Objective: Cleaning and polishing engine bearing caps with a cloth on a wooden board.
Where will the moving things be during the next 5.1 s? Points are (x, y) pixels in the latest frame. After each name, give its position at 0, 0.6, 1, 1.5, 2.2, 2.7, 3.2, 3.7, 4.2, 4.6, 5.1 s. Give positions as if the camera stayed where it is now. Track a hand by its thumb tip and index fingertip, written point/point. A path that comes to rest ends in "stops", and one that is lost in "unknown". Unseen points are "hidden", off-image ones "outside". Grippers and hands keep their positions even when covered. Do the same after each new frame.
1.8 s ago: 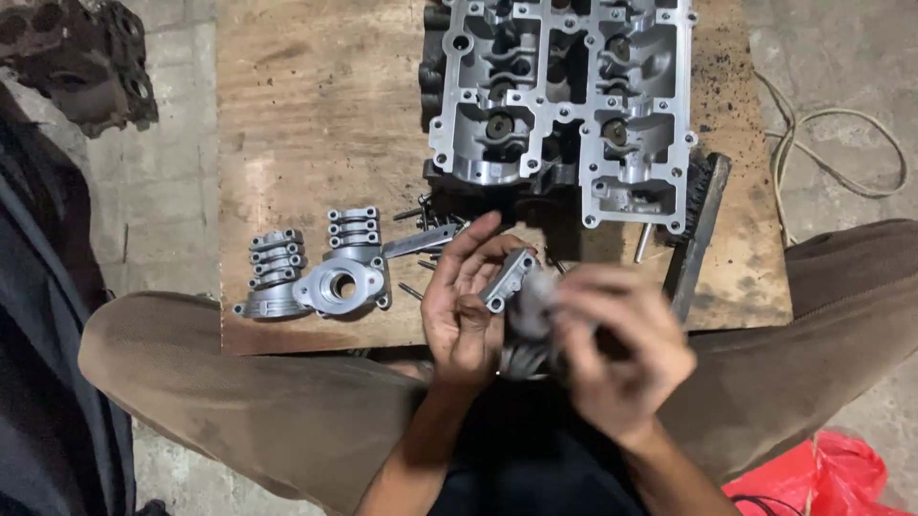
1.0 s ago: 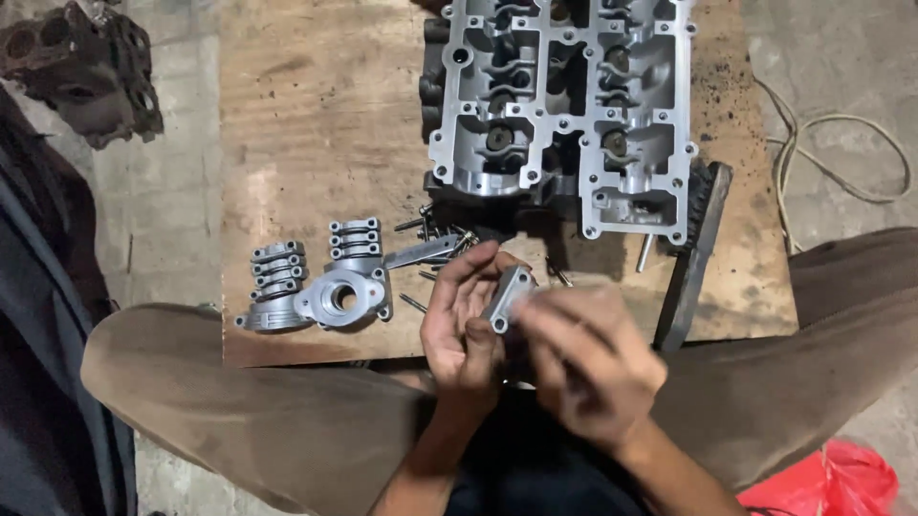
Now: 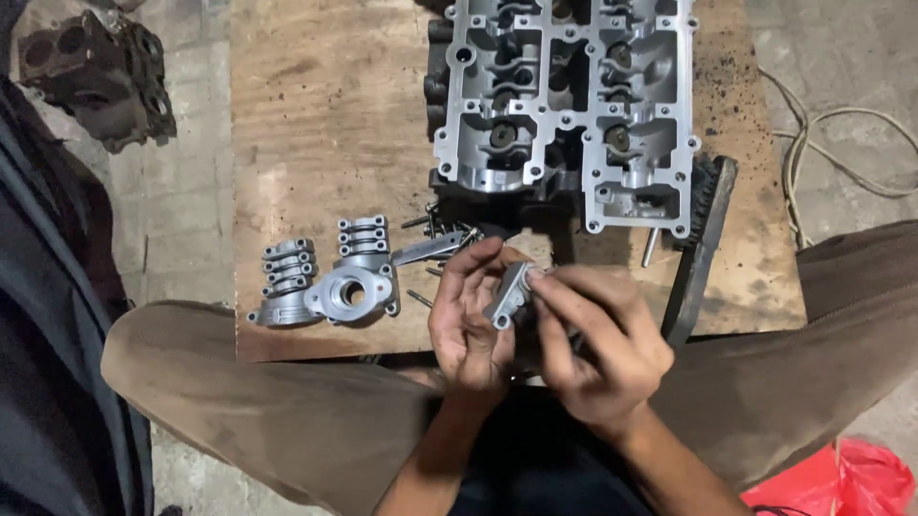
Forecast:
silver bearing cap: (509, 295) (492, 297) (445, 268) (372, 235) (348, 171) (365, 191) stops
gray cloth rag: (534, 327) (523, 308) (515, 295) (519, 238) stops
left hand: (477, 318)/(492, 244) (464, 310)/(472, 243) (443, 315)/(421, 221) (392, 249)/(324, 227) (320, 181)/(320, 174) (335, 195)/(338, 193) (333, 201)/(336, 197) (285, 174)/(287, 160) (274, 250)/(280, 197) (294, 275)/(314, 209) (297, 266)/(316, 204)
right hand: (536, 317)/(530, 295) (502, 346)/(491, 336) (532, 263)/(528, 244) (396, 263)/(392, 235) (355, 165)/(346, 165) (380, 183)/(365, 183) (391, 192)/(365, 184) (397, 189)/(370, 171) (416, 213)/(409, 192) (420, 213)/(416, 197) (420, 212)/(415, 197)

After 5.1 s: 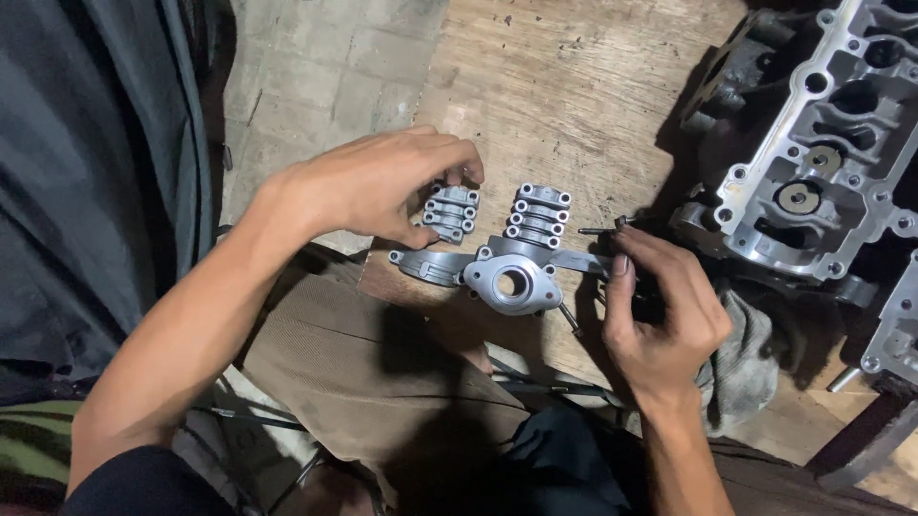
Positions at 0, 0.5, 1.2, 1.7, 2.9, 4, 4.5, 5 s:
silver bearing cap: (456, 195) (456, 195) (456, 195) (456, 195) (544, 331) (745, 465) (725, 465) (707, 464)
gray cloth rag: (743, 358) (743, 358) (743, 358) (743, 358) (743, 358) (784, 454) (784, 472) (797, 511)
left hand: (417, 240)/(469, 175) (418, 239)/(477, 162) (403, 239)/(426, 178) (422, 197)/(432, 161) (520, 378)/(528, 295) outside/(768, 432) outside/(746, 438) outside/(728, 429)
right hand: (621, 259)/(627, 240) (621, 260)/(626, 243) (633, 282)/(638, 263) (699, 334)/(704, 319) (740, 371)/(800, 353) (764, 438)/(787, 414) (767, 476)/(775, 452) (765, 507)/(777, 472)

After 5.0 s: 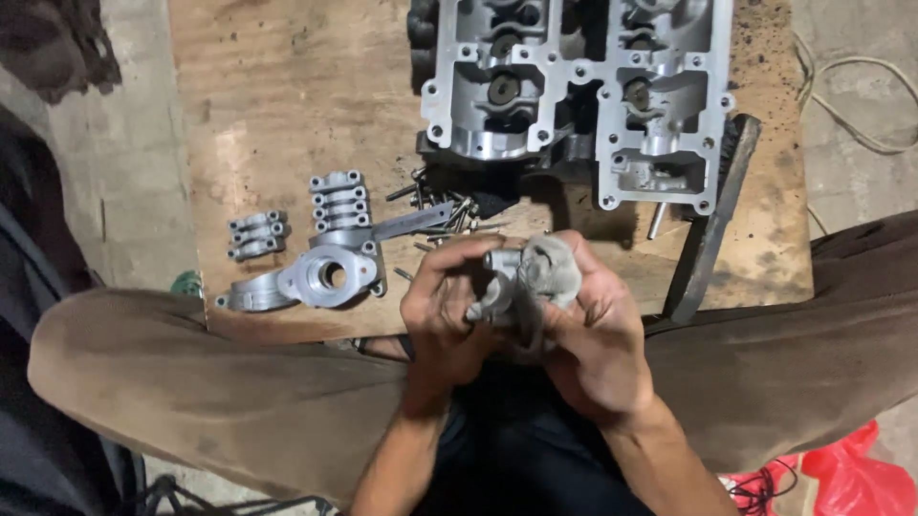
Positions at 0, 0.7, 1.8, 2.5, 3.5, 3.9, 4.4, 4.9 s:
silver bearing cap: (496, 284) (550, 227) hidden hidden (529, 262) (521, 232) (504, 203) (502, 217)
gray cloth rag: (546, 281) (605, 250) (579, 256) (568, 260) (609, 276) (590, 246) (573, 243) (572, 243)
left hand: (521, 304)/(495, 248) (559, 282)/(520, 173) (561, 289)/(556, 185) (545, 301)/(544, 203) (504, 296)/(553, 206) (499, 248)/(550, 161) (476, 205)/(523, 150) (500, 236)/(505, 170)
right hand: (524, 288)/(535, 262) (592, 264)/(588, 205) (596, 202)/(585, 218) (565, 211)/(559, 226) (607, 257)/(591, 224) (596, 214)/(592, 170) (545, 240)/(569, 197) (561, 241)/(563, 196)

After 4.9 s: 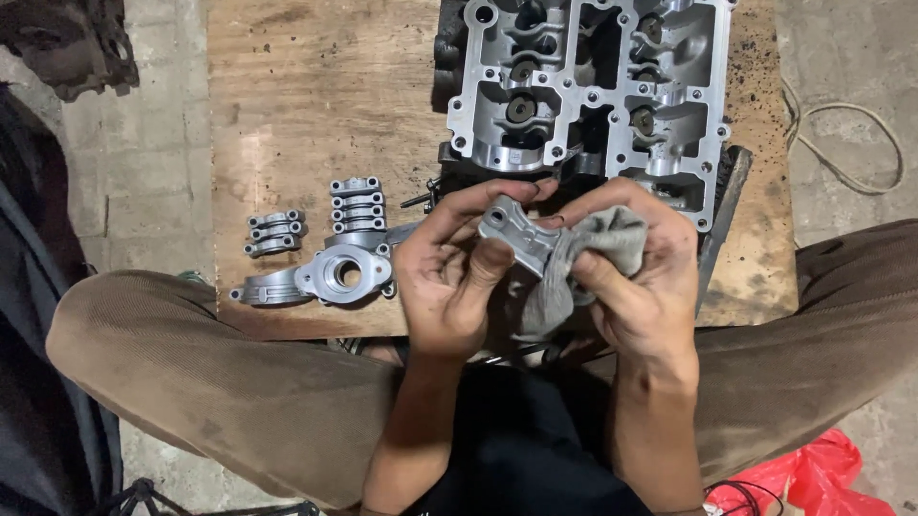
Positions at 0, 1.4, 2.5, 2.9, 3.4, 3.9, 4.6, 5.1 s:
silver bearing cap: (518, 236) (552, 266) (492, 236) (501, 234) (479, 218) hidden hidden (476, 242)
gray cloth rag: (579, 262) (608, 277) (660, 249) (611, 234) (506, 257) (497, 248) (487, 236) (625, 257)
left hand: (517, 252)/(520, 195) (541, 276)/(576, 236) (477, 242)/(474, 146) (534, 273)/(501, 213) (453, 202)/(527, 158) (468, 224)/(508, 170) (458, 258)/(522, 128) (462, 183)/(522, 127)
right hand: (569, 261)/(570, 221) (625, 234)/(635, 252) (772, 186)/(767, 155) (635, 229)/(684, 179) (490, 315)/(489, 282) (483, 315)/(478, 269) (491, 291)/(479, 232) (668, 285)/(669, 253)

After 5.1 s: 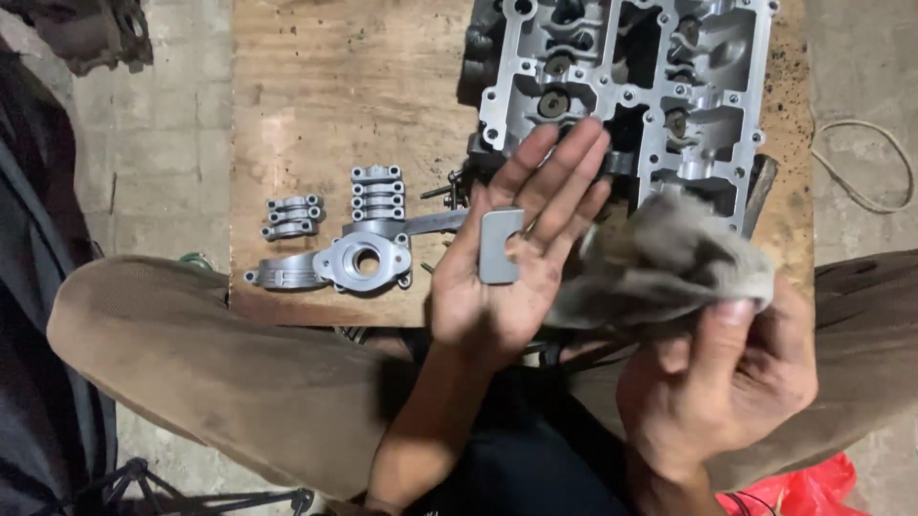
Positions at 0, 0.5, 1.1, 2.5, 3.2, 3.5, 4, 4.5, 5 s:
silver bearing cap: (499, 247) (493, 250) (485, 255) (529, 251) (549, 256) (558, 257) (499, 283) (493, 287) (488, 292)
gray cloth rag: (657, 269) (514, 230) (597, 319) (568, 299) (588, 318) (591, 303) (550, 302) (518, 286) (542, 273)
left hand: (489, 187)/(551, 131) (506, 262)/(520, 213) (417, 201)/(545, 152) (533, 259)/(503, 162) (535, 283)/(574, 193) (552, 295)/(525, 163) (443, 222)/(506, 183) (468, 222)/(462, 134) (460, 213)/(500, 149)
right hand: (703, 299)/(704, 267) (515, 298)/(510, 253) (640, 320)/(617, 307) (564, 338)/(563, 314) (576, 321)/(577, 286) (602, 283)/(611, 268) (532, 321)/(531, 286) (489, 349)/(498, 300) (502, 327)/(503, 317)

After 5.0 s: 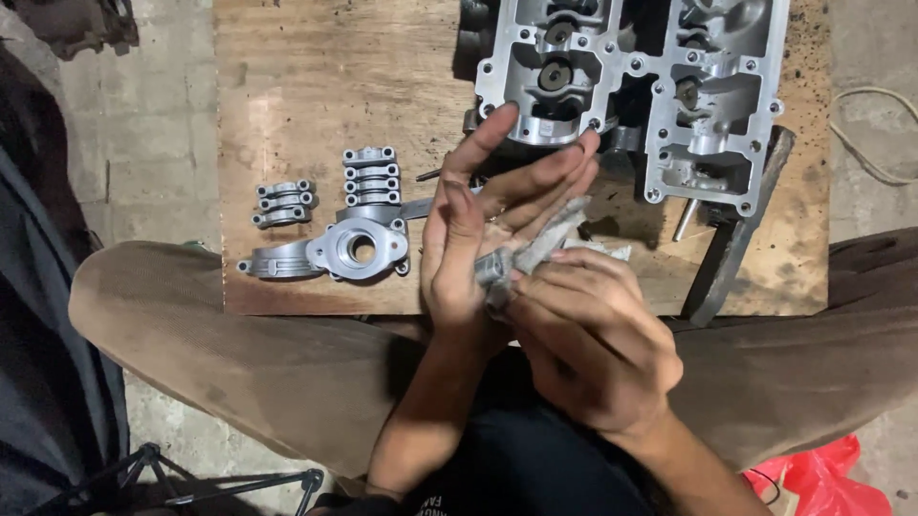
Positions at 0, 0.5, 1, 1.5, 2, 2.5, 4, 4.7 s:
silver bearing cap: (492, 272) (522, 293) (523, 276) (504, 274) (473, 268) (487, 276) hidden hidden
gray cloth rag: (551, 252) (563, 280) (596, 274) (548, 262) (507, 258) (558, 273) (543, 281) (539, 280)
left hand: (461, 187)/(506, 114) (489, 194)/(527, 235) (470, 174)/(494, 246) (467, 180)/(484, 215) (425, 195)/(455, 236) (414, 187)/(442, 235) (475, 179)/(523, 230) (465, 177)/(513, 215)
right hand: (508, 309)/(509, 299) (561, 292)/(581, 275) (640, 280)/(644, 249) (561, 283)/(565, 258) (501, 320)/(510, 311) (604, 294)/(556, 270) (531, 274)/(530, 248) (519, 278)/(524, 248)

